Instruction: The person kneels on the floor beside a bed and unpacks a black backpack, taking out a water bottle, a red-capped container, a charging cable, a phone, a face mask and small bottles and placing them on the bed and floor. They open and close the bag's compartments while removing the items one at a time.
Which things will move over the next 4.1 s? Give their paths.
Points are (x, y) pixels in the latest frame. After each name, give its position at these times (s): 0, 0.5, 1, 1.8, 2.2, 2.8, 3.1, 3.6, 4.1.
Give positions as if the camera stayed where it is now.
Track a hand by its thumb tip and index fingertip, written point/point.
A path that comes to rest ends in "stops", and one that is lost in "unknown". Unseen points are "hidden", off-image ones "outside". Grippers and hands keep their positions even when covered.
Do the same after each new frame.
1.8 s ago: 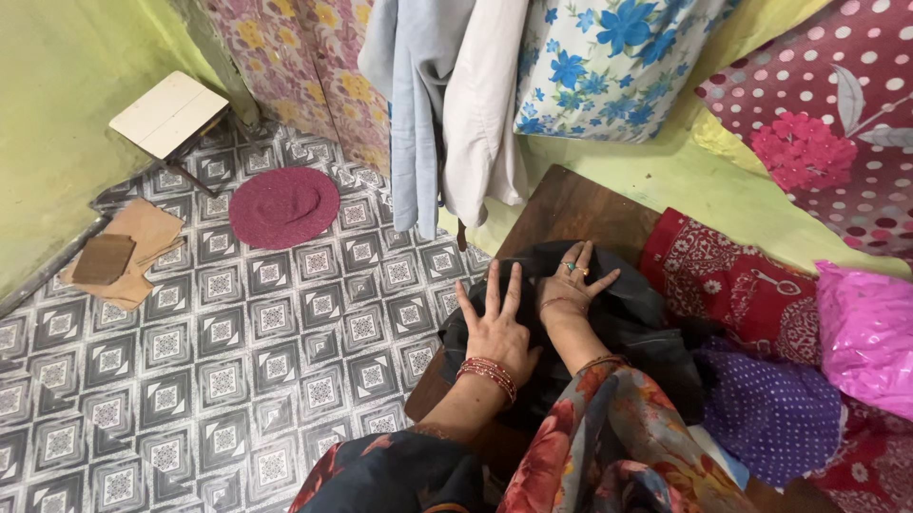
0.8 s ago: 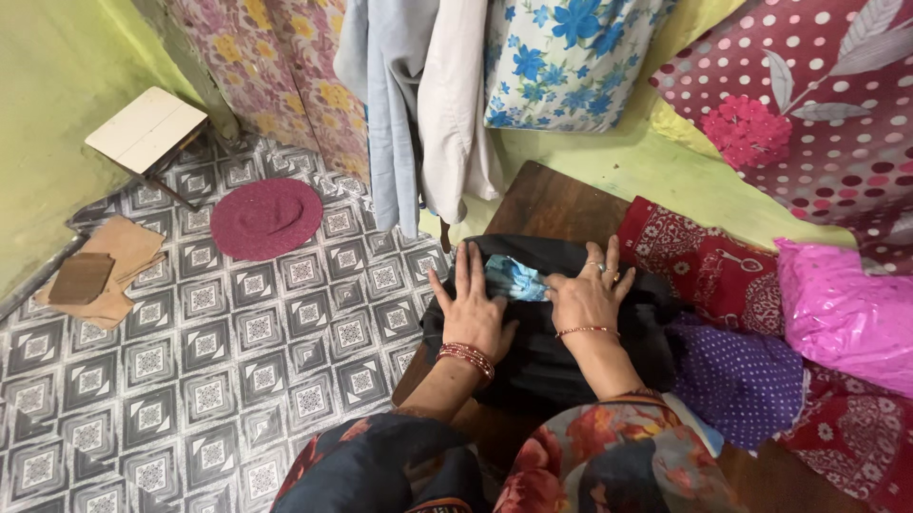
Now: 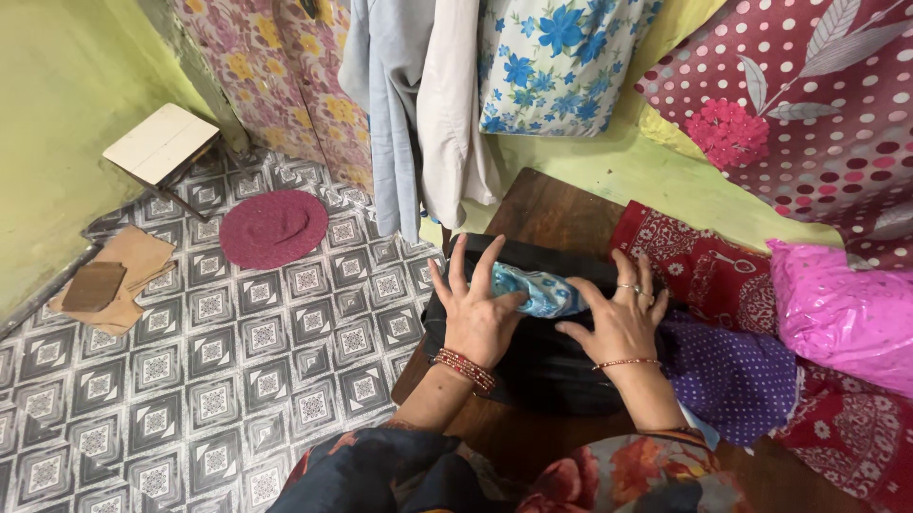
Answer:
blue and white patterned towel: (538, 291) (545, 293) (629, 310) (757, 375) (717, 372) (728, 364) (728, 362) (735, 380) (735, 380)
left hand: (522, 316)/(525, 300) (520, 307)/(521, 288) (590, 315)/(583, 282) (683, 401)/(697, 361) (681, 416)/(688, 372) (676, 440)/(684, 374) (673, 429)/(676, 358) (641, 406)/(629, 328) (566, 344)/(526, 301)
right hand: (561, 330)/(571, 284) (579, 319)/(592, 290) (666, 331)/(686, 306) (789, 401)/(811, 393) (749, 389)/(770, 389) (700, 381)/(714, 346) (687, 377)/(717, 344) (657, 350)/(676, 319) (583, 328)/(597, 301)

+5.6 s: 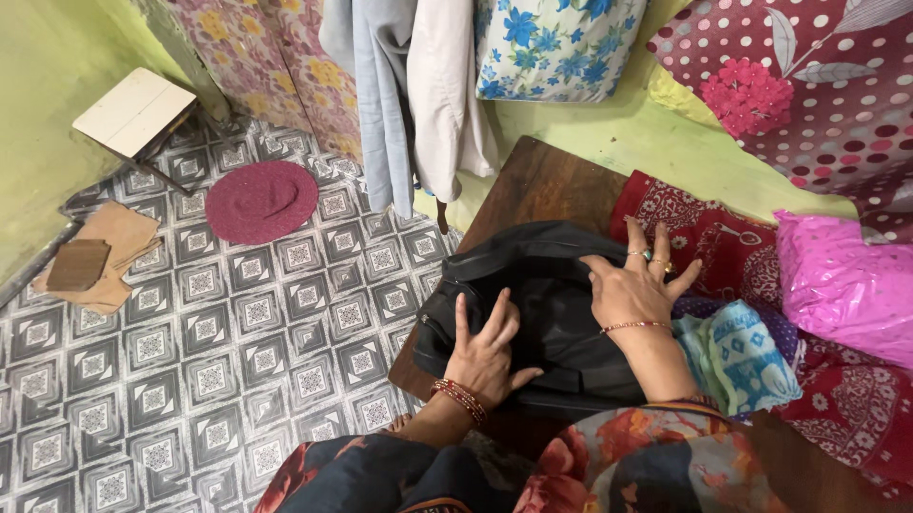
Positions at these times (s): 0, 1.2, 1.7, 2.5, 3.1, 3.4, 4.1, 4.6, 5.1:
black backpack: (549, 316) (544, 307) (545, 306) (547, 305) (559, 306) (557, 305) (556, 306) (561, 306) (525, 301)
left hand: (541, 374)/(495, 339) (473, 319)/(451, 281) (473, 315)/(444, 276) (468, 303)/(434, 270) (544, 323)/(533, 291) (555, 320)/(548, 290) (531, 316)/(525, 299) (479, 298)/(454, 266) (446, 309)/(420, 288)
right hand: (594, 283)/(585, 270) (584, 342)/(594, 317) (591, 348)/(594, 324) (606, 290)/(619, 272) (672, 319)/(670, 307) (671, 340)/(667, 326) (669, 350)/(661, 335) (638, 330)/(637, 315) (568, 314)/(593, 310)

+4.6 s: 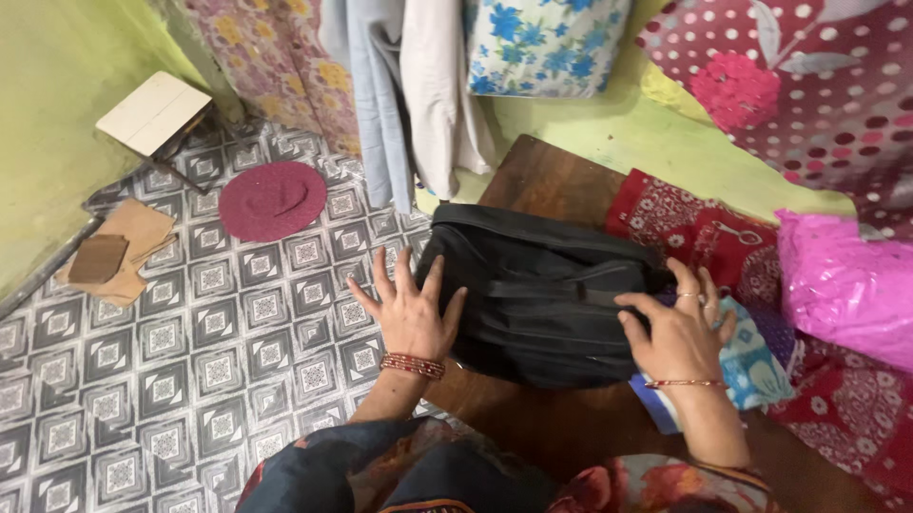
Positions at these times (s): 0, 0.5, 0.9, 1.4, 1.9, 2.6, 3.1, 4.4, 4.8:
black backpack: (539, 295) (515, 290) (519, 287) (521, 290) (515, 288) (509, 288) (509, 289) (519, 287) (526, 290)
left hand: (462, 288)/(438, 255) (431, 298)/(407, 278) (417, 290)/(417, 277) (420, 286)/(422, 277) (415, 282)/(418, 275) (403, 278)/(404, 272) (420, 271)/(421, 264) (430, 281)/(431, 266) (444, 295)/(436, 280)
right hand: (622, 323)/(622, 308) (551, 305)/(575, 301) (495, 300)/(507, 283) (473, 309)/(482, 292) (459, 302)/(463, 278) (458, 305)/(462, 279) (455, 304)/(458, 278) (445, 271)/(457, 281) (461, 277)/(471, 284)

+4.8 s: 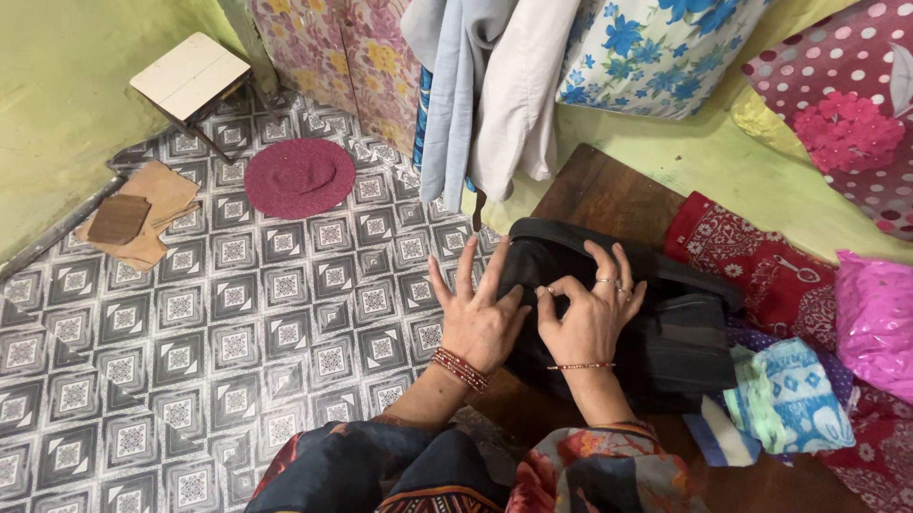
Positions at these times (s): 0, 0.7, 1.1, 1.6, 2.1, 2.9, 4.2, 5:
left hand: (525, 311)/(518, 295) (535, 318)/(523, 296) (527, 300)/(515, 307) (533, 290)/(530, 290) (529, 290)/(524, 288) (514, 280)/(517, 278) (609, 340)/(600, 337) (611, 341)/(605, 336)
right hand: (542, 293)/(552, 302) (550, 302)/(556, 307) (542, 303)/(549, 309) (552, 300)/(559, 305) (555, 297)/(562, 304) (651, 329)/(657, 338) (624, 326)/(638, 336) (733, 347)/(746, 362)

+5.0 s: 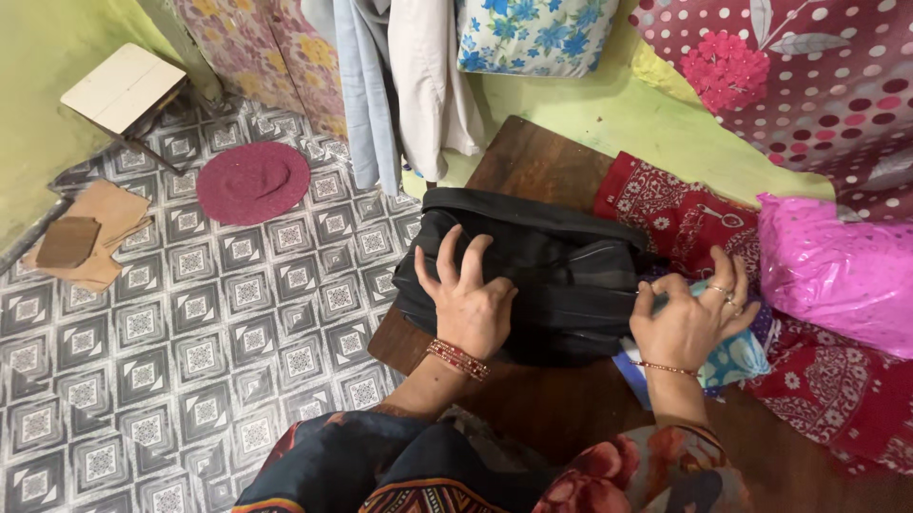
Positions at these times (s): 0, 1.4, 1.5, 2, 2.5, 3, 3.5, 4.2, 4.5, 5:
small dark bottle with silver cap: hidden hidden hidden hidden hidden (458, 296) (472, 282) (518, 275) (586, 284) (685, 345)
left hand: (514, 293)/(508, 290) (481, 342)/(475, 330) (476, 338)/(471, 324) (457, 349)/(457, 328) (445, 351)/(453, 334) (444, 338)/(455, 322) (451, 327)/(459, 311) (496, 319)/(488, 277) (559, 333)/(548, 275) (634, 380)/(641, 323)
right hand: (641, 290)/(652, 302) (543, 329)/(545, 299) (545, 329)/(546, 307) (490, 326)/(474, 298) (471, 325)/(451, 312) (471, 308)/(460, 287) (487, 297)/(488, 272) (541, 288)/(548, 257) (611, 304)/(620, 270) (707, 367)/(723, 334)

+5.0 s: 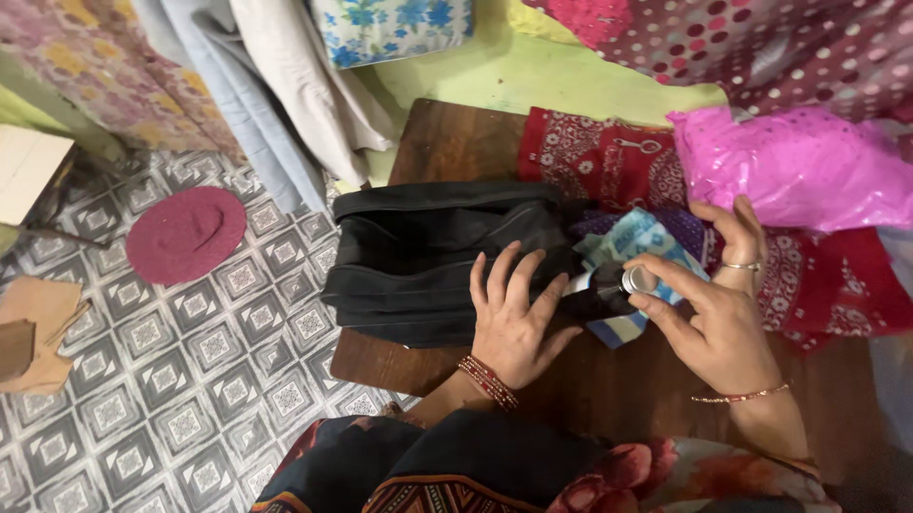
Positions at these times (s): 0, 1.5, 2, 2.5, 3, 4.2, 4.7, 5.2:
black backpack: (445, 265) (445, 265) (445, 265) (445, 265) (453, 259) (457, 256) stops
small dark bottle with silver cap: (605, 286) (664, 335) stops
left hand: (576, 331)/(566, 276) (612, 377)/(625, 324) (574, 330)/(580, 278) (470, 292)/(443, 248) (427, 321)/(411, 293) (398, 324)/(373, 264) (399, 321)/(379, 266) (399, 317)/(369, 259)
right hand: (633, 300)/(637, 265) (686, 339)/(688, 324) (618, 296)/(626, 262) (513, 276)/(511, 257) (489, 310)/(489, 300) (451, 306)/(434, 272) (448, 305)/(434, 279) (432, 303)/(433, 280)

